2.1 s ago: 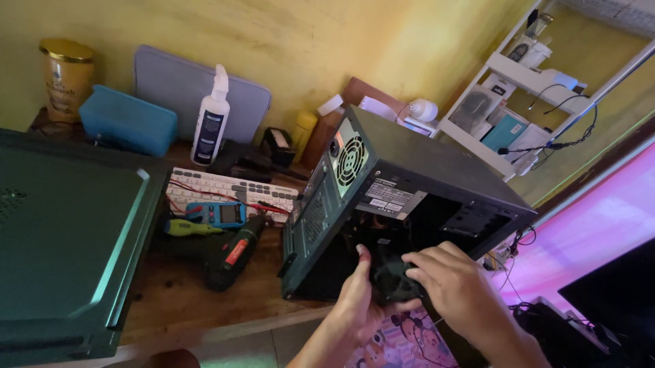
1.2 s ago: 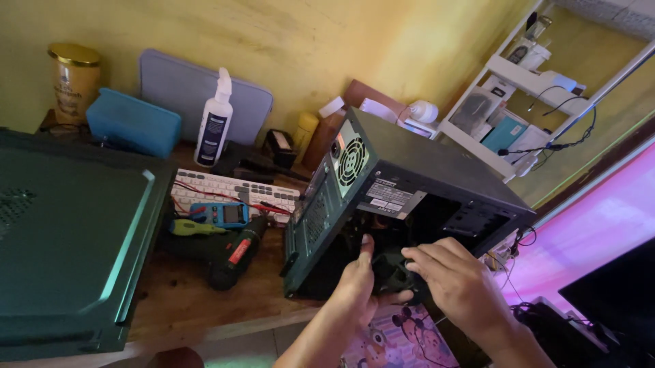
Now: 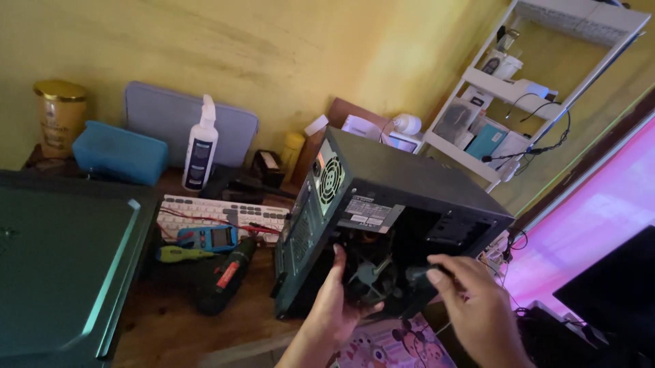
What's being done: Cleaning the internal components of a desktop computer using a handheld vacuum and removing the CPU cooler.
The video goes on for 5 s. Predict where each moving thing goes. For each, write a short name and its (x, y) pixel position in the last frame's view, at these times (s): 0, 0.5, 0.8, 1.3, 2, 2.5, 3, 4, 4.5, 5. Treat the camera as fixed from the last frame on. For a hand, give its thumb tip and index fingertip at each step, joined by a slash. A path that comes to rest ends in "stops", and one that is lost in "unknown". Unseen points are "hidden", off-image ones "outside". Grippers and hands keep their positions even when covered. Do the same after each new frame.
small black cleaning brush: (420, 275) (418, 292) (407, 291) (399, 288) (429, 286) (432, 293) (419, 286) (429, 276) (400, 263) (392, 269)
left hand: (334, 248)/(367, 257) (344, 250)/(365, 246) (344, 247)/(360, 246) (352, 247)/(361, 249) (337, 248)/(367, 251) (336, 254)/(371, 259) (342, 260)/(372, 262) (349, 259)/(363, 253) (349, 259)/(371, 255) (340, 260)/(371, 262)
right hand: (432, 276)/(435, 259) (424, 284)/(428, 269) (417, 288)/(422, 272) (407, 287)/(416, 279) (445, 288)/(453, 280) (451, 299)/(459, 286) (435, 284)/(446, 270) (445, 274)/(454, 262) (402, 266)/(407, 253) (396, 266)/(397, 251)

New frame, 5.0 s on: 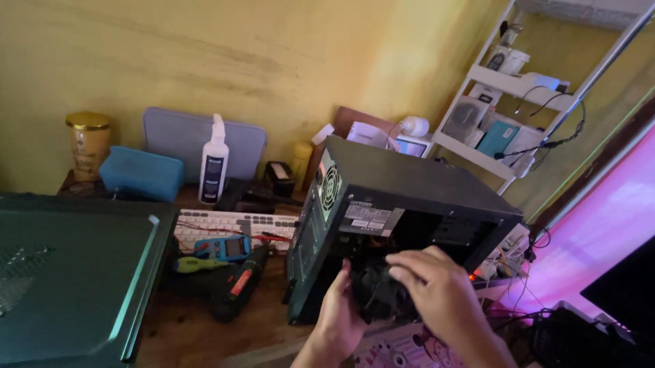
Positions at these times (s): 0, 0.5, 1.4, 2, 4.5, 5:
black CPU cooler with fan and round heatsink: (377, 290) (384, 289) (403, 287) (424, 282) hidden (405, 283)
small black cleaning brush: (389, 272) (411, 284) (450, 304) (452, 322) outside outside
left hand: (343, 265)/(375, 265) (342, 267)/(386, 264) (375, 273)/(385, 252) (376, 283)/(368, 253) unknown
right hand: (393, 269)/(393, 254) (420, 283)/(427, 270) (465, 297)/(447, 291) (458, 294)/(440, 292) outside (414, 302)/(434, 279)

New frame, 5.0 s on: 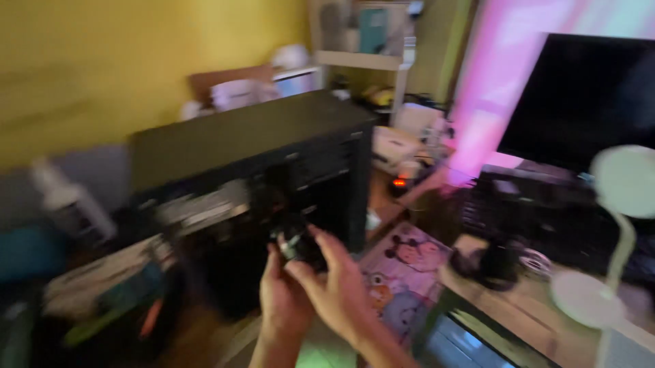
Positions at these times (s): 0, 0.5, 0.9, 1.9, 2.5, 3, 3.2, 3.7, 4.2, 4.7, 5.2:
black CPU cooler with fan and round heatsink: (296, 243) (288, 252) (283, 252) (284, 264) (305, 247) (292, 256) (292, 254) (284, 233) stops
black open desktop computer case: (261, 204) (261, 204) (261, 204) (261, 204) (261, 204) (261, 204) (270, 198) (265, 179) (258, 178) (263, 180) (262, 174)
left hand: (269, 249)/(296, 235) (209, 268)/(262, 236) (220, 256)/(279, 240) (207, 259)/(273, 237) (253, 257)/(278, 252) (252, 179)/(228, 134) (248, 163)/(229, 128) (222, 110)/(212, 96) (218, 108)/(206, 96) (220, 103)/(211, 94) (219, 102)/(210, 86)
right hand: (290, 267)/(311, 230) (271, 283)/(278, 242) (285, 281)/(291, 239) (270, 296)/(306, 240) (283, 269)/(308, 228) (285, 276)/(298, 239) (284, 270)/(297, 232) (278, 246)/(287, 212) (276, 240)/(285, 211) (282, 234)/(290, 209) (281, 232)/(286, 209)

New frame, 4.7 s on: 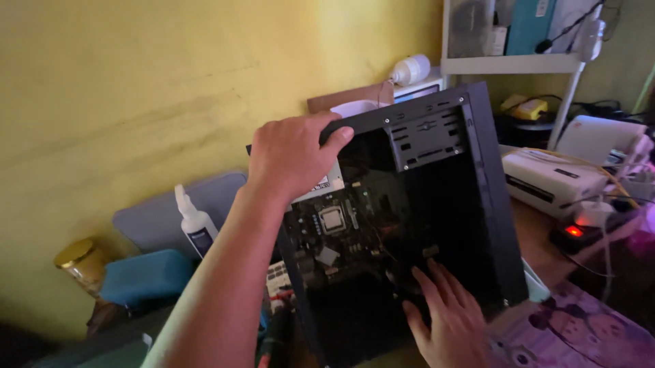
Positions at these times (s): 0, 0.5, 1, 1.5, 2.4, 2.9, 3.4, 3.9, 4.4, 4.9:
black open desktop computer case: (387, 225) (384, 215) (384, 221) (383, 223) (392, 225) (395, 221) (391, 219) (405, 218) (406, 217) (412, 225)
left hand: (348, 133)/(336, 122) (345, 130)/(334, 112) (348, 134)/(337, 113) (349, 139)/(340, 117) (356, 144)/(344, 121) (349, 128)/(342, 124) (348, 127)/(339, 123) (356, 122)/(348, 121) (344, 122)/(341, 121) (358, 107)/(360, 92)
right hand: (409, 301)/(421, 266) (408, 297)/(415, 264) (347, 325)/(332, 281) (323, 315)/(317, 303) (329, 306)/(336, 319) (314, 305)/(311, 311) (393, 305)/(387, 302) (309, 235)/(306, 209) (311, 228)/(305, 215) (302, 233)/(295, 218)

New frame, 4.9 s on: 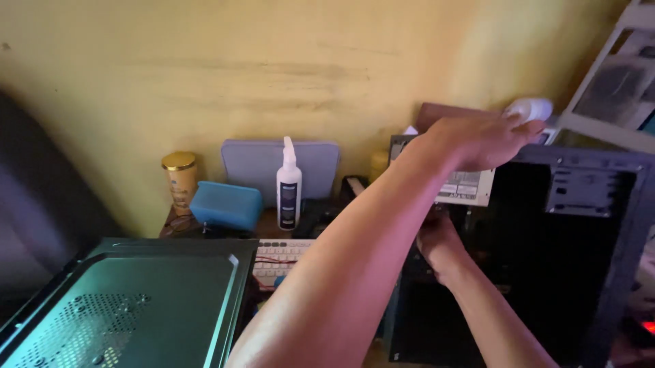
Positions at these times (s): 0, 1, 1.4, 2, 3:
black open desktop computer case: (517, 256) (513, 234) (520, 237) (523, 236) (530, 259)
left hand: (536, 129)/(529, 114) (533, 113)/(503, 110) (542, 119)/(528, 109) (527, 112)/(512, 115) (492, 91)/(494, 73)
right hand: (407, 222)/(404, 206) (457, 249)/(454, 223) (416, 225)/(414, 193) (404, 221)/(395, 202) (479, 201)/(461, 189)

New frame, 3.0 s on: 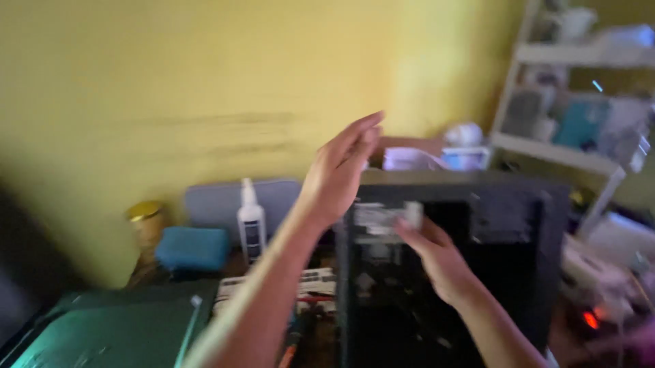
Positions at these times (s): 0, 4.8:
black open desktop computer case: (450, 271) (431, 262)
left hand: (379, 140)/(386, 124) (308, 234)/(312, 218)

